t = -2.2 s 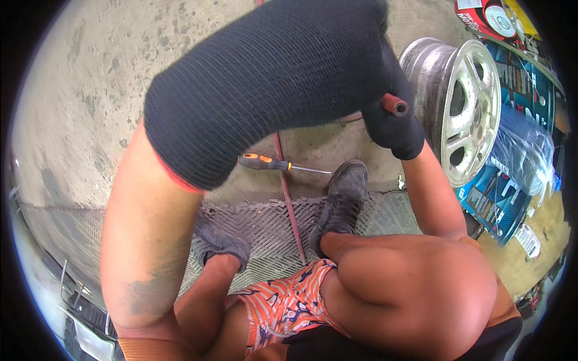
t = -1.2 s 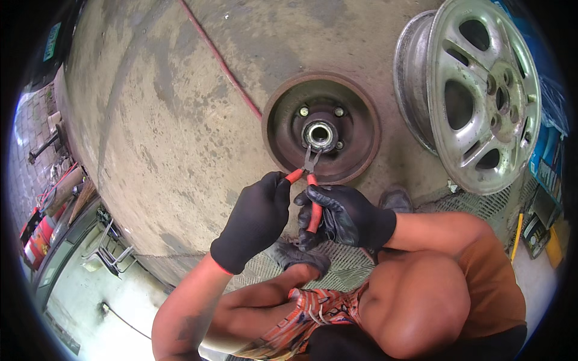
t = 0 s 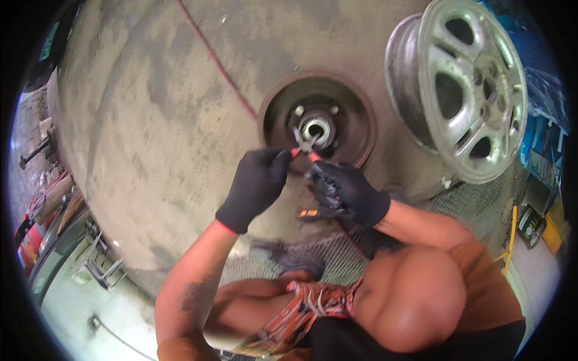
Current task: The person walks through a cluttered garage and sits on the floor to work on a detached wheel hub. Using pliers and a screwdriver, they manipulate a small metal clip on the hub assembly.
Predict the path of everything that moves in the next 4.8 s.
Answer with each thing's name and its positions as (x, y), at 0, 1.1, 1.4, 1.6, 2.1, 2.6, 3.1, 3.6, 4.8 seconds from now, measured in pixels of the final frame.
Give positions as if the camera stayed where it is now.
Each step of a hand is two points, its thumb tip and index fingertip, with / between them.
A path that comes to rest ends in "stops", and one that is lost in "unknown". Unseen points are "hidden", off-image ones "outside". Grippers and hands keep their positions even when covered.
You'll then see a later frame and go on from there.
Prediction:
red-handled pliers: (305, 153) (308, 176) (299, 182) (296, 180) stops
left hand: (283, 163)/(285, 162) (292, 187)/(298, 178) (288, 196)/(294, 185) (280, 206)/(286, 190) (282, 199)/(287, 192) (275, 181)/(283, 195) (282, 185)/(291, 187) (277, 186)/(285, 186) (274, 177)/(277, 192)
right hand: (315, 169)/(303, 181) (315, 234)/(305, 190) (293, 214)/(291, 194) (291, 208)/(286, 195) (293, 218)/(287, 201) (292, 212)/(280, 198) (300, 215)/(287, 201) (296, 212)/(283, 198) (293, 208)/(279, 191)

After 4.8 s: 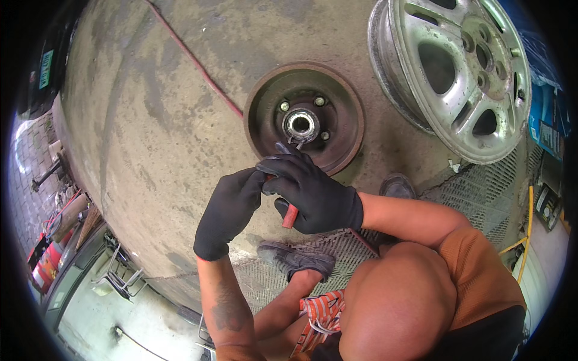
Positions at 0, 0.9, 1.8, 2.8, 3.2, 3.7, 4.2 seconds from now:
red-handled pliers: (283, 175) (289, 167) (286, 164) (288, 168) stops
left hand: (262, 174)/(267, 189) (250, 174)/(250, 156) (236, 156)/(232, 121) (228, 144)/(235, 126) (240, 141)/(239, 124) (260, 149)/(237, 121) (252, 150)/(226, 129)
right hand: (284, 204)/(266, 187) (277, 223)/(242, 176) (273, 217)/(251, 194) (285, 219)/(254, 195) (290, 215)/(261, 193) (285, 208)/(265, 190) (280, 209)/(270, 194)

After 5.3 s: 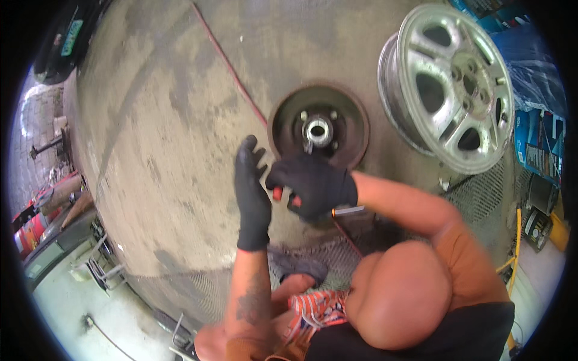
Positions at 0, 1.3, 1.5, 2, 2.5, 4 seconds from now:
black and orange screwdriver: (337, 212) (259, 171) (261, 171) (272, 166) (262, 165) (255, 171)
left hand: (248, 160)/(252, 145) (266, 188)/(261, 177) (273, 190)/(265, 177) (289, 193)/(277, 173) (277, 188)/(268, 171) (271, 198)/(262, 175)
right hand: (295, 199)/(279, 189) (308, 204)/(284, 198) (310, 205)/(288, 198) (317, 200)/(286, 192) (309, 201)/(279, 185) (305, 205)/(283, 195)

